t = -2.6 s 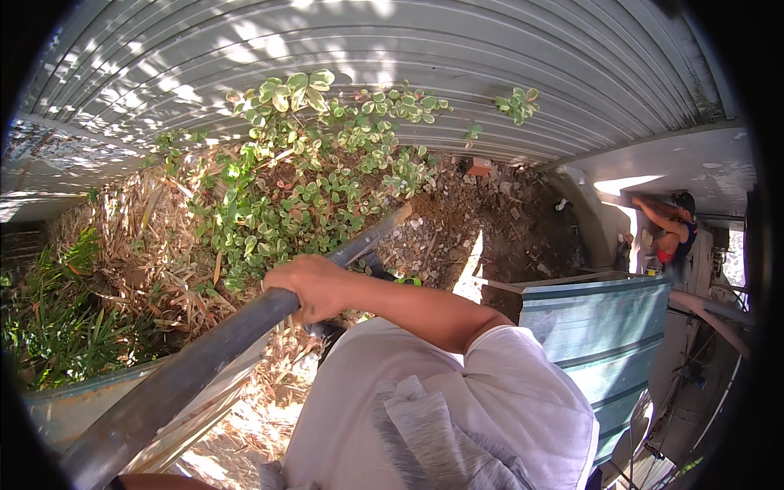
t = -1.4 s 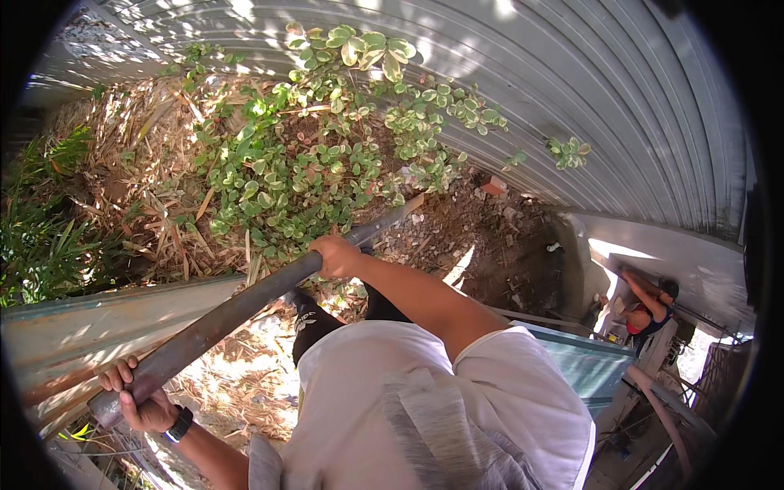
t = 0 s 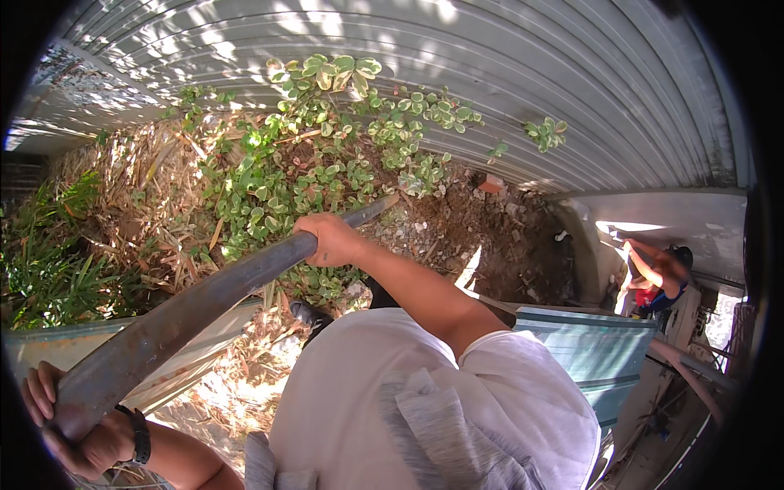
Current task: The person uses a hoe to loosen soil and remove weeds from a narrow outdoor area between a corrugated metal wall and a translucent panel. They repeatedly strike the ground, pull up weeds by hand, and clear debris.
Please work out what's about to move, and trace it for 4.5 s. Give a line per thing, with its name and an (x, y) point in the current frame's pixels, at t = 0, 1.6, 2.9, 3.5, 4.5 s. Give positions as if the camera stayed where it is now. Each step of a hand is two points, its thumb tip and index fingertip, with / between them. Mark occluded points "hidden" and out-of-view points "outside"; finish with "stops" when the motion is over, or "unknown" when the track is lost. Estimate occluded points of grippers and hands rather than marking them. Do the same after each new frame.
long dark metal digging bar: (227, 284) (226, 278) (253, 312) (230, 280) (240, 324)
right hand: (307, 255)/(300, 236) (309, 258)/(302, 240) (346, 260)/(342, 242) (311, 255)/(304, 231) (321, 276)/(314, 261)

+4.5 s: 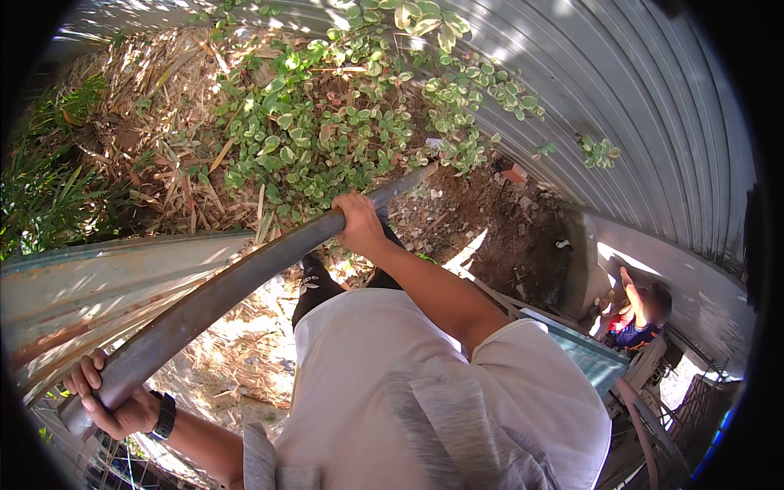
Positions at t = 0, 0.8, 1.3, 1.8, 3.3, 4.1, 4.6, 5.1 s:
long dark metal digging bar: (245, 274) (233, 288) (249, 240) (248, 240) (279, 225) (260, 285) (223, 298) (265, 212)
right hand: (338, 227)/(336, 210) (309, 267)/(295, 243) (348, 204)/(348, 186) (327, 215)/(319, 201) (367, 205)/(367, 180) (340, 244)/(335, 229) (345, 245)/(340, 224) (377, 183)/(381, 162)

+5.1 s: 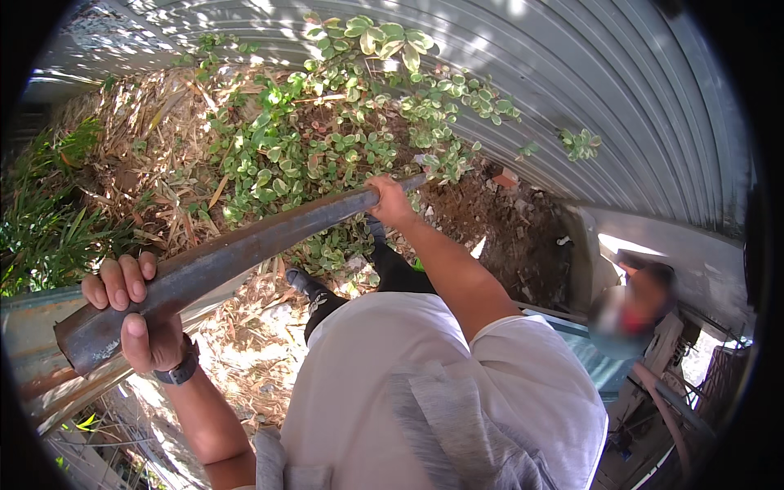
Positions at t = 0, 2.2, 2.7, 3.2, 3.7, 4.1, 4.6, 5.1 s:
long dark metal digging bar: (257, 243) (23, 207) (551, 222) (585, 270) (595, 265) (605, 246) (585, 236) (590, 271)
variegated leafy weed plant: (361, 120) (361, 120) (361, 120) (361, 120) (361, 120) (387, 110) (380, 117) (353, 136)
right hand: (364, 205)/(365, 185) (235, 261)/(227, 198) (640, 224)/(651, 200) (661, 315)/(658, 301) (672, 319)/(668, 302) (685, 307)/(679, 281) (687, 307)/(681, 282) (664, 335)/(662, 313)

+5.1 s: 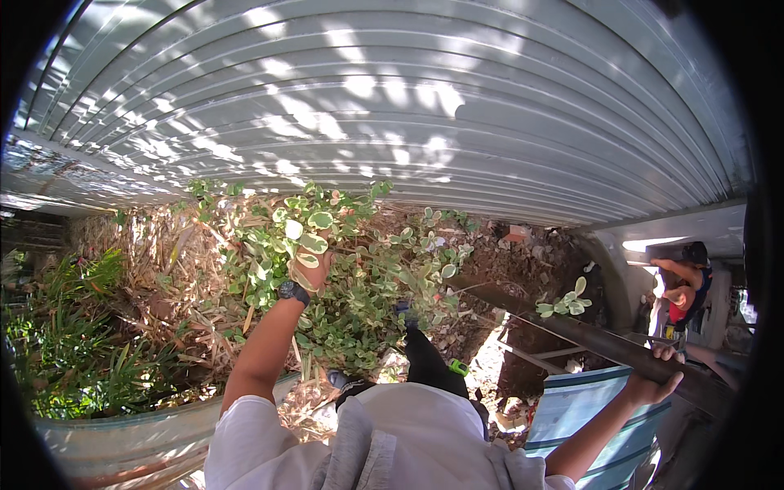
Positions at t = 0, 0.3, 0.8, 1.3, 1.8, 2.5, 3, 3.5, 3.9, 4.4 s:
long dark metal digging bar: (594, 339) (586, 350) (544, 385) (523, 388) (491, 472) outside outside outside outside outside
variegated leafy weed plant: (349, 263) (327, 293) (309, 308) stops
left hand: (328, 255)/(327, 230) (290, 304)/(283, 278) (294, 299)/(295, 269) (294, 427)/(288, 414) (293, 405)/(287, 407) (462, 429)/(462, 403) outside (427, 472)/(441, 477) (399, 415)/(409, 408) (402, 474)/(414, 469)
right hand: (679, 379)/(676, 356) (669, 385)/(666, 369) (628, 409)/(626, 395) (609, 406)/(606, 394) outside/(531, 489) unknown

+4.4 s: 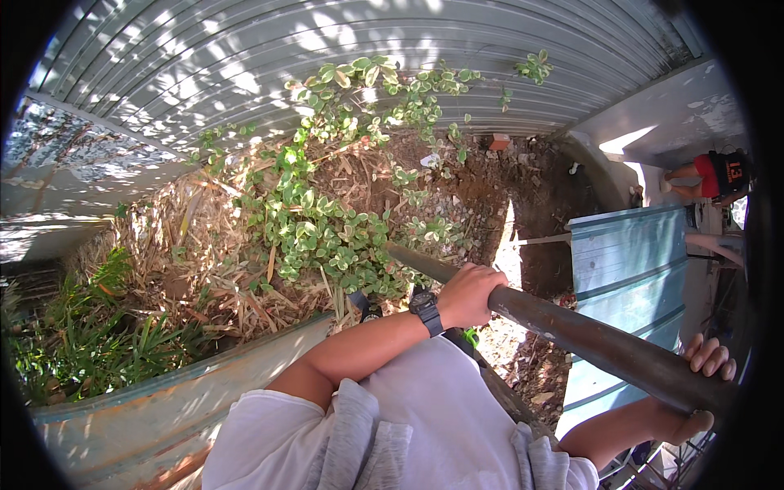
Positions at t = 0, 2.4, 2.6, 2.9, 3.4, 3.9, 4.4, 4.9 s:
long dark metal digging bar: (557, 323) (496, 122) (487, 101) (484, 139) (532, 251) (500, 345) (512, 333) (538, 289)
left hand: (489, 306)/(500, 290) (398, 142)/(396, 117) (401, 139)/(393, 119) (423, 160)/(423, 142) (485, 253)/(493, 237) (460, 303)/(469, 288) (456, 236)/(467, 225) (457, 266)/(463, 253)

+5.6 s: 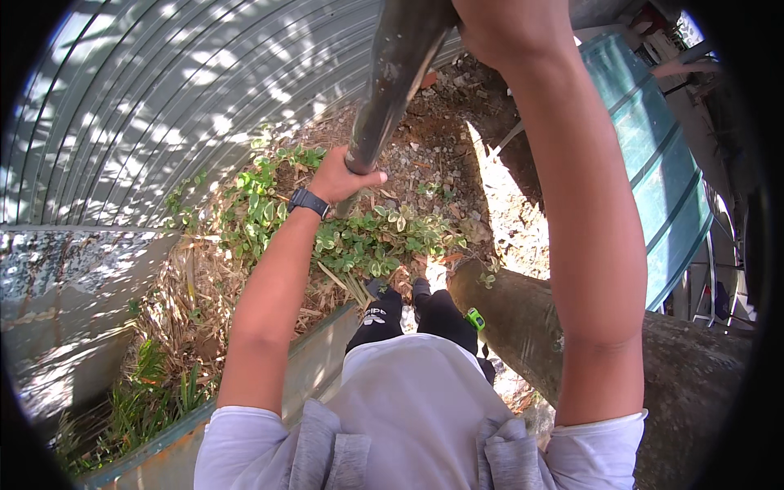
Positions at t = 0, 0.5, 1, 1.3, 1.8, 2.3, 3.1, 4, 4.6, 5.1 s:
long dark metal digging bar: (386, 98) (366, 129) (365, 153) (16, 202) (156, 404) (143, 349) (251, 308) (368, 190) (203, 304) (145, 416)
left hand: (383, 182)/(370, 169) (366, 197)/(359, 180) (363, 229)/(351, 202) (265, 277)/(229, 230) (179, 400)/(146, 383) (204, 338)/(167, 320) (157, 307)/(139, 298) (190, 103)/(167, 99) (132, 340)/(121, 348) (155, 333)/(144, 361)
right hand: outside outside outside (69, 365)/(62, 229) (467, 258)/(488, 230) (520, 323)/(534, 313) (494, 250)/(500, 246) (486, 155)/(492, 162) (502, 201)/(501, 198) (429, 131)/(434, 135)

